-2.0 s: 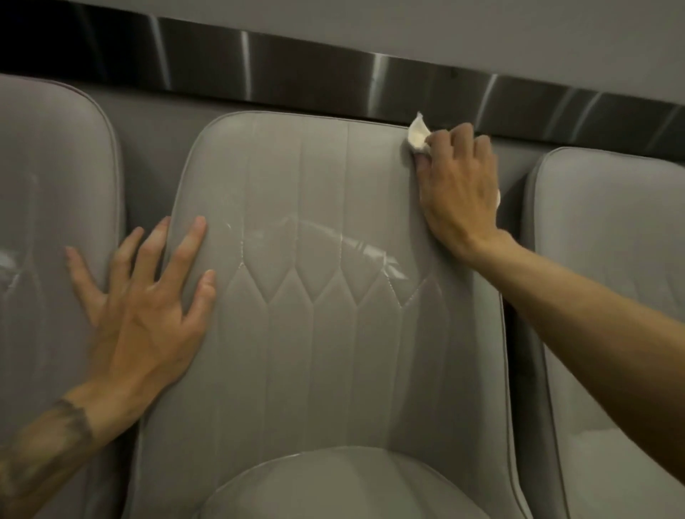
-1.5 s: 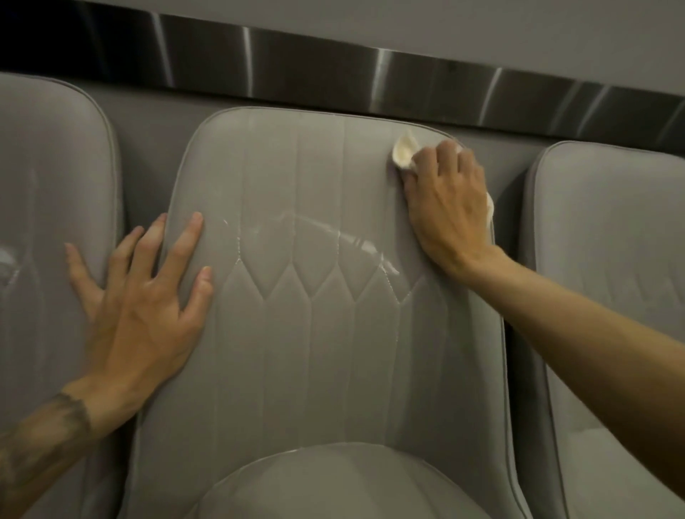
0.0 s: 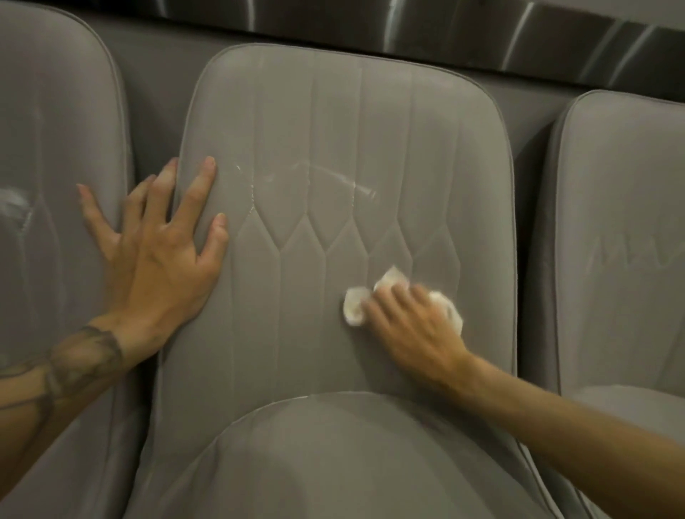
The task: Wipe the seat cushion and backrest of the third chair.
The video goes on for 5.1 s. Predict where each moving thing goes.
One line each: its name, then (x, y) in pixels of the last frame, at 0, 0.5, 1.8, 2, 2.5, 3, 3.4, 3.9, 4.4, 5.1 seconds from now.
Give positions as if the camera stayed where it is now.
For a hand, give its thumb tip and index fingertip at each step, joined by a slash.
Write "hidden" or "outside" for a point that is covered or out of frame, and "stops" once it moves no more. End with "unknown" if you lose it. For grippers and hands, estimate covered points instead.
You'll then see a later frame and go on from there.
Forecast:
white wiping cloth: (360, 305) (354, 253) (363, 57) (325, 274) (317, 345) (307, 377) (305, 351) (294, 145) (283, 206) (282, 121)
right hand: (387, 313)/(375, 303) (369, 257)/(372, 255) (362, 74)/(380, 68) (336, 270)/(343, 262) (340, 340)/(330, 335) (334, 364)/(326, 366) (328, 348)/(318, 341) (305, 160)/(317, 157) (299, 217)/(306, 209) (291, 134)/(305, 125)

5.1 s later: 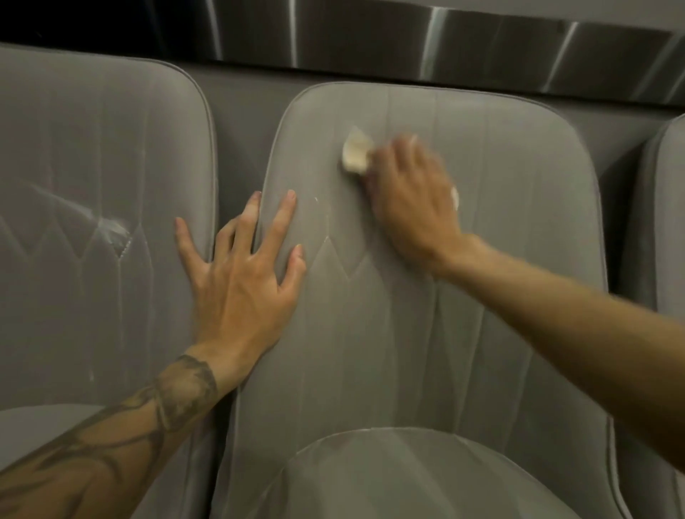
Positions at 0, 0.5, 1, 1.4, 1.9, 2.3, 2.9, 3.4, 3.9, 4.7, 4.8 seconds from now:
white wiping cloth: (360, 154) (343, 344) (329, 375) (327, 354) (279, 154) (253, 248) (236, 309) (219, 451) (197, 458) outside (533, 495)
left hand: (294, 250)/(284, 192) (293, 249)/(283, 192) (292, 249)/(282, 193) (273, 251)/(267, 194) (252, 242)/(239, 201) (225, 239)/(223, 197) (221, 234)/(211, 192) (221, 230)/(213, 193) (222, 232)/(215, 196) (247, 394)/(236, 344) (247, 399)/(240, 344)
right hand: (369, 167)/(380, 157) (365, 337)/(360, 331) (350, 368)/(343, 360) (346, 354)/(338, 341) (287, 162)/(304, 155) (254, 257)/(273, 249) (251, 306)/(264, 292) (238, 445)/(248, 429) (213, 464)/(230, 449) (512, 459)/(508, 453) (468, 436)/(467, 429)

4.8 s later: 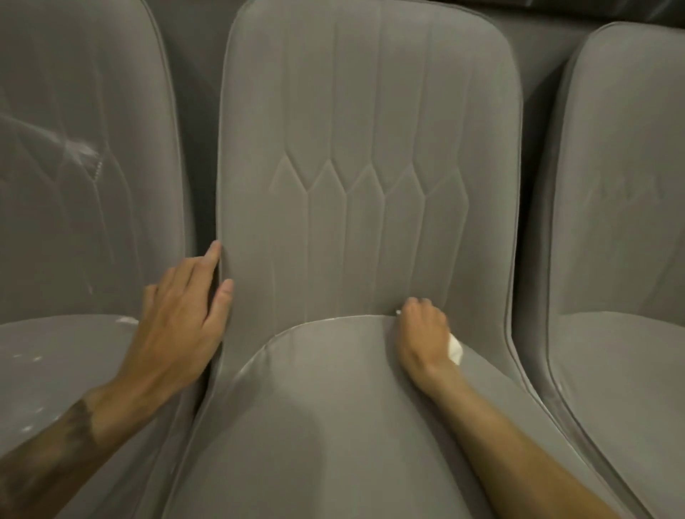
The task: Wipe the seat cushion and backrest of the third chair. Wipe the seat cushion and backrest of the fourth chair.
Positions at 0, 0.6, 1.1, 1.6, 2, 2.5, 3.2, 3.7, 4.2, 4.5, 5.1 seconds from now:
white wiping cloth: (454, 349) (356, 312) (223, 388) (119, 418) (117, 390) (100, 382) (29, 356) (15, 363) outside (83, 330) outside
left hand: (227, 285)/(217, 248) (233, 279)/(217, 241) (225, 282)/(218, 238) (98, 367)/(128, 323) (8, 393)/(48, 371) outside outside outside outside outside outside
right hand: (410, 315)/(410, 312) (377, 308)/(371, 307) (237, 385)/(246, 388) (120, 421)/(143, 416) (122, 404)/(137, 385) (93, 375)/(138, 374) (29, 363)/(53, 351) (8, 377)/(40, 368) outside (73, 332)/(104, 332) outside

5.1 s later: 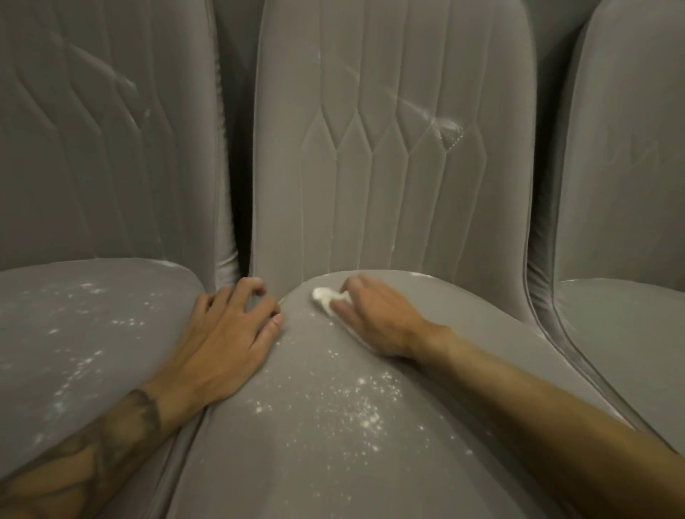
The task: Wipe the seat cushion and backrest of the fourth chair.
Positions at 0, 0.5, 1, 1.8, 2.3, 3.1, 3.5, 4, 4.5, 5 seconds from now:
white wiping cloth: (326, 299) (311, 313) (318, 312) (277, 324) (260, 337) (236, 376) (237, 388) (280, 347) (372, 295) (427, 287)
left hand: (275, 318)/(275, 319) (272, 316)/(275, 318) (269, 318)/(276, 317) (261, 313)/(262, 311) (233, 325)/(254, 306) (235, 328)/(255, 304) (240, 326)/(255, 306) (240, 326)/(253, 305) (242, 327)/(253, 309) (243, 328)/(254, 311)
right hand: (335, 300)/(347, 298) (318, 317)/(327, 313) (326, 312)/(335, 310) (284, 326)/(294, 318) (267, 337)/(279, 329) (244, 374)/(248, 365) (245, 385)/(250, 378) (291, 345)/(295, 340) (379, 294)/(382, 292) (430, 286)/(437, 285)

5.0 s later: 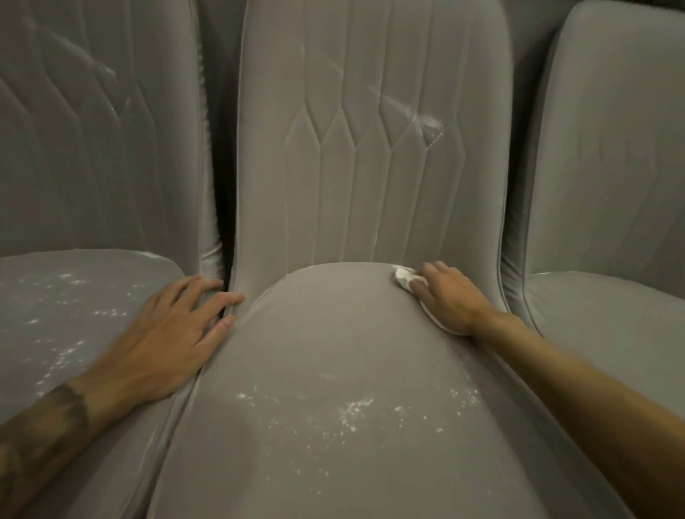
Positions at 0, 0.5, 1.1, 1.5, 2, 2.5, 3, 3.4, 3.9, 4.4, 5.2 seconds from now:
white wiping cloth: (407, 279) (415, 291) (403, 342) (425, 341) (447, 327) (478, 315) (467, 327) (461, 363) (421, 401) (413, 380) (343, 372)
right hand: (410, 278)/(417, 277) (419, 295)/(424, 293) (417, 348)/(419, 344) (439, 348)/(439, 344) (455, 335)/(453, 332) (482, 319)/(485, 318) (471, 335)/(476, 333) (469, 373)/(475, 371) (431, 420)/(436, 413) (420, 388)/(431, 382) (355, 382)/(363, 370)

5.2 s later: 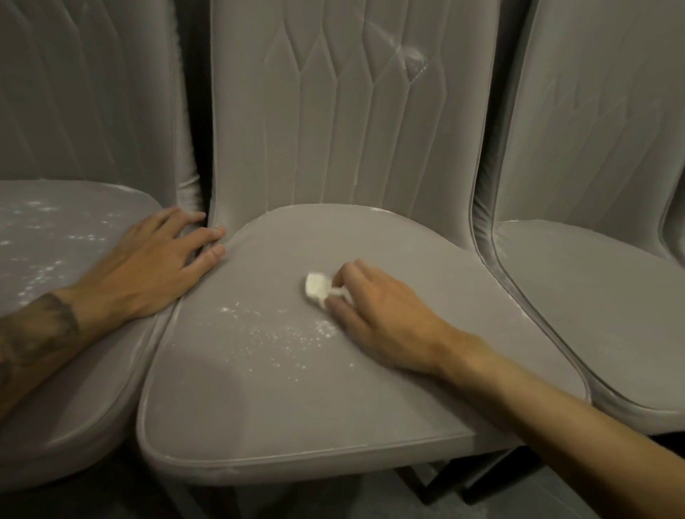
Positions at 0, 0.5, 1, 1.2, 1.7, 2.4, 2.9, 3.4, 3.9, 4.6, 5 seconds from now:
white wiping cloth: (320, 289) (289, 306) (261, 308) (288, 248) (209, 267) (184, 290) (193, 297) (156, 355) (158, 396) (249, 293) (312, 282)
left hand: (220, 246)/(221, 232) (219, 247)/(218, 232) (217, 246)/(220, 232) (215, 246)/(220, 228) (205, 244)/(218, 229) (207, 245)/(220, 228) (210, 245)/(219, 232) stops
right hand: (330, 297)/(338, 289) (302, 312)/(309, 305) (273, 310)/(280, 301) (292, 247)/(300, 240) (215, 275)/(224, 264) (189, 284)/(202, 276) (199, 297)/(210, 286) (169, 358)/(180, 345) (174, 401)/(188, 386) (252, 302)/(267, 291) (313, 288)/(327, 286)

